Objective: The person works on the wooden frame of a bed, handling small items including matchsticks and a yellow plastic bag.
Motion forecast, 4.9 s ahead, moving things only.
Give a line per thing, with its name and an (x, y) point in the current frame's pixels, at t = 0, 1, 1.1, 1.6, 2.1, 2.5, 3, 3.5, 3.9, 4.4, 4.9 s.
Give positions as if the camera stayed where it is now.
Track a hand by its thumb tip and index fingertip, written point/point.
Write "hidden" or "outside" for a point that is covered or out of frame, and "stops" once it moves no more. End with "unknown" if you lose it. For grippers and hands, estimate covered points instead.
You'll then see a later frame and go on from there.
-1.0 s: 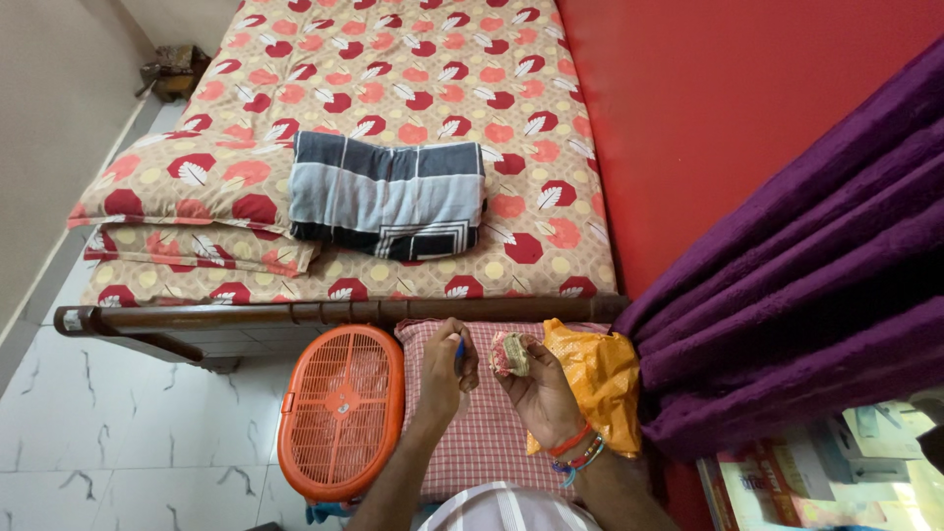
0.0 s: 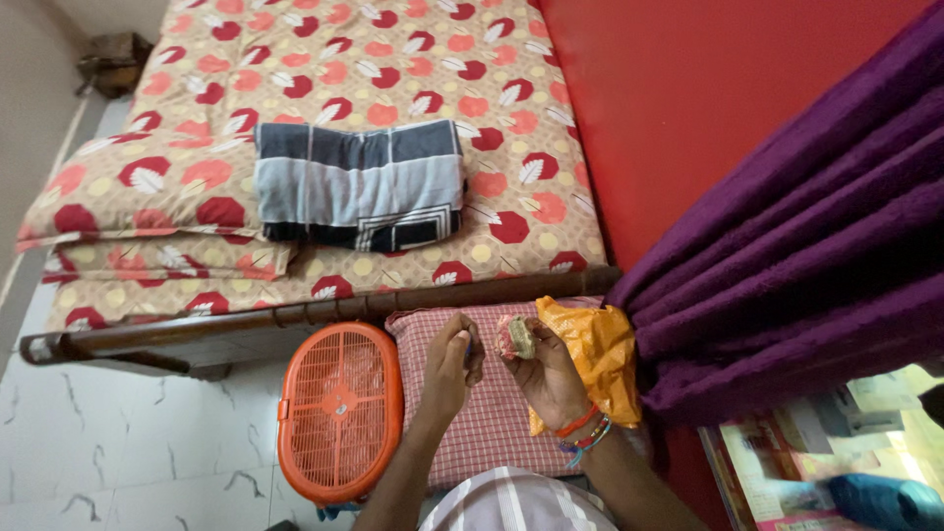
small crumpled patterned rag: (515, 338) (600, 285) (590, 286) (601, 284) (549, 301) (526, 298) (460, 380) (406, 451) (429, 501) outside outside
small blue-capped bottle: (469, 350) (445, 400) (451, 393) (455, 391) (451, 389) (453, 363) (424, 371) (365, 450) (393, 512) outside outside
left hand: (464, 335)/(474, 342) (448, 389)/(450, 403) (451, 384)/(455, 399) (456, 384)/(459, 395) (452, 382)/(455, 395) (452, 359)/(459, 371) (426, 372)/(436, 377) (368, 453)/(376, 459) (402, 516)/(389, 524) outside outside
right hand: (528, 332)/(519, 322) (600, 278)/(595, 282) (598, 280)/(594, 284) (601, 278)/(599, 279) (553, 296)/(558, 296) (526, 289)/(532, 291) (471, 380)/(467, 356) (416, 452)/(404, 423) (433, 497)/(417, 477) outside/(425, 514) outside

